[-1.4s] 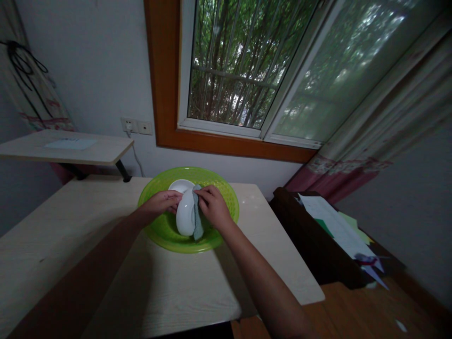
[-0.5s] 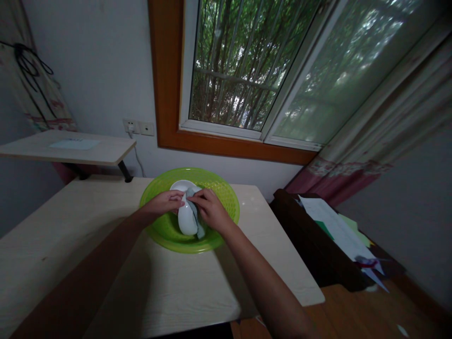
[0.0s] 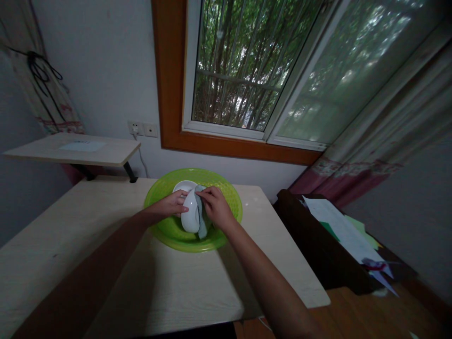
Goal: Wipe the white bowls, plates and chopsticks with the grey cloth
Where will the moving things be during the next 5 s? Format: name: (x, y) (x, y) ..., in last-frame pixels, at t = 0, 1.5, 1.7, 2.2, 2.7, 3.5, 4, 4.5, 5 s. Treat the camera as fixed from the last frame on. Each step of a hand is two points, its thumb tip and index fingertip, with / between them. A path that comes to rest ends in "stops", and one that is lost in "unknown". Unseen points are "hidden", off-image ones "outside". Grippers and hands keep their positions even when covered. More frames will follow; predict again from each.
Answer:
white ceramic plate: (191, 210) (189, 198) (188, 191) (184, 185) (185, 185) (187, 187) (195, 200) (192, 212) (191, 214)
grey cloth: (202, 213) (201, 210) (200, 211) (196, 213) (202, 212) (202, 205) (216, 206) (213, 213) (212, 213)
left hand: (190, 210)/(191, 199) (177, 194)/(178, 185) (172, 190)/(172, 181) (167, 186)/(167, 177) (166, 186)/(167, 177) (168, 187)/(169, 178) (178, 196)/(178, 188) (183, 206)/(187, 200) (188, 206)/(194, 194)
right hand: (204, 200)/(194, 194) (207, 196)/(200, 191) (204, 201)/(198, 198) (200, 208)/(192, 207) (213, 195)/(207, 193) (212, 194)/(208, 191) (222, 190)/(214, 182) (212, 199)/(199, 191) (209, 199)/(198, 193)

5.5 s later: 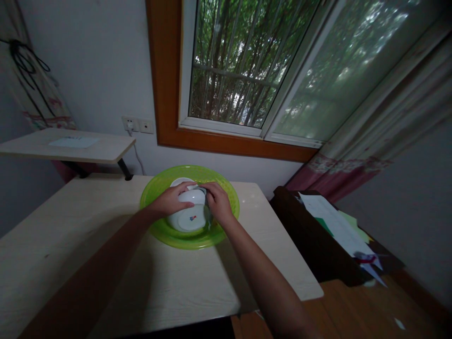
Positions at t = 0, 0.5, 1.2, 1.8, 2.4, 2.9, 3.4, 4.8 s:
white ceramic plate: (188, 210) (189, 210) (188, 194) (187, 192) (182, 187) (182, 187) (183, 188) (185, 193)
grey cloth: (207, 207) (210, 198) (210, 196) (203, 195) (191, 198) (192, 198) (206, 198) (210, 207)
left hand: (193, 206)/(197, 184) (196, 204)/(203, 183) (182, 181)/(181, 169) (181, 181)/(178, 168) (170, 176)/(169, 167) (170, 177)/(170, 168) (171, 178)/(173, 169) (176, 181)/(177, 168)
right hand: (209, 193)/(199, 188) (221, 188)/(213, 182) (218, 187)/(211, 181) (206, 191)/(199, 183) (200, 203)/(190, 197) (198, 205)/(190, 198) (214, 188)/(208, 181) (209, 186)/(208, 177)

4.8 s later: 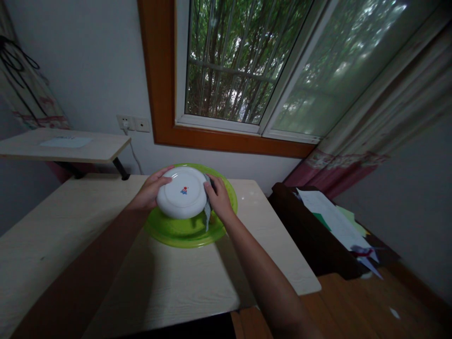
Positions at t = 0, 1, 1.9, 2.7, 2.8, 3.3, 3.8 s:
white ceramic plate: (182, 192) (180, 188) (178, 185) (186, 194) (187, 197) (191, 205) (196, 205)
grey cloth: (208, 205) (206, 205) (209, 204) (214, 200) (213, 201) (214, 215) (220, 215)
left hand: (173, 180)/(174, 167) (169, 177)/(168, 166) (163, 175)/(162, 165) (181, 187)/(178, 165) (184, 190)/(181, 167) (189, 201)/(190, 175) (190, 203)/(195, 184)
right hand: (206, 184)/(205, 175) (203, 186)/(205, 175) (207, 187)/(204, 186) (219, 180)/(216, 173) (215, 180)/(211, 175) (212, 180)/(209, 191) (217, 180)/(220, 194)

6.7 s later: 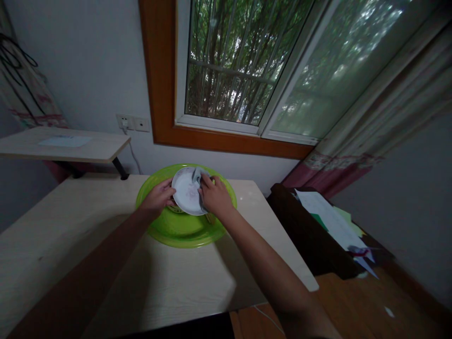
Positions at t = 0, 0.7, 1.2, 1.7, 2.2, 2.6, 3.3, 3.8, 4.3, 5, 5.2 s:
grey cloth: (198, 181) (187, 202) (198, 205) (183, 206) (199, 198) (189, 217) (192, 193) (185, 207) (186, 192) (179, 210) (179, 200)
right hand: (199, 191)/(198, 181) (187, 200)/(174, 191) (206, 197)/(206, 198) (184, 199)/(173, 192) (206, 191)/(205, 192) (193, 211)/(188, 206) (200, 186)/(200, 183) (191, 210)/(188, 210) (192, 186)/(187, 179) (191, 207)/(185, 208) (182, 194)/(176, 195)

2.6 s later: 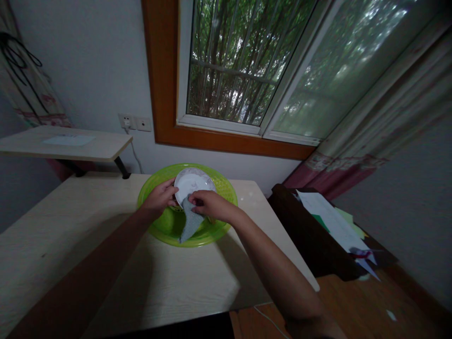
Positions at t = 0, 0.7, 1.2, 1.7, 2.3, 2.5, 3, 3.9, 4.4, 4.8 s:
grey cloth: (190, 217) (194, 193) (186, 206) (187, 191) (180, 209) (180, 199) (198, 192) (187, 192) (198, 198) (184, 200)
right hand: (195, 210)/(189, 206) (202, 185)/(201, 183) (192, 209)/(190, 209) (194, 185)/(189, 179) (192, 206)/(187, 207) (184, 193)/(177, 194) (204, 188)/(201, 187) (193, 191)/(186, 182) (202, 199)/(198, 191) (188, 206)/(178, 202)

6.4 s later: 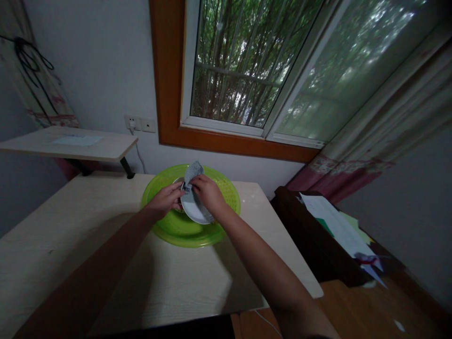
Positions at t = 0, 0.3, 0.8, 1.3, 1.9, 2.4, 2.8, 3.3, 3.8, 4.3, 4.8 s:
white ceramic plate: (198, 201) (198, 197) (198, 192) (199, 201) (196, 194) (198, 194) (198, 200) (197, 196) (199, 197) (198, 196) (197, 191)
grey cloth: (192, 179) (208, 185) (198, 204) (191, 185) (208, 191) (187, 188) (202, 175) (207, 202) (189, 189) (210, 183) (200, 206)
right hand: (193, 186)/(187, 185) (211, 188)/(208, 189) (201, 213)/(195, 210) (194, 190)/(187, 186) (213, 203)/(206, 200) (189, 198)/(182, 198) (203, 184)/(198, 181) (211, 208)/(209, 208) (190, 193)/(188, 194) (210, 187)/(207, 186) (201, 210)/(199, 209)

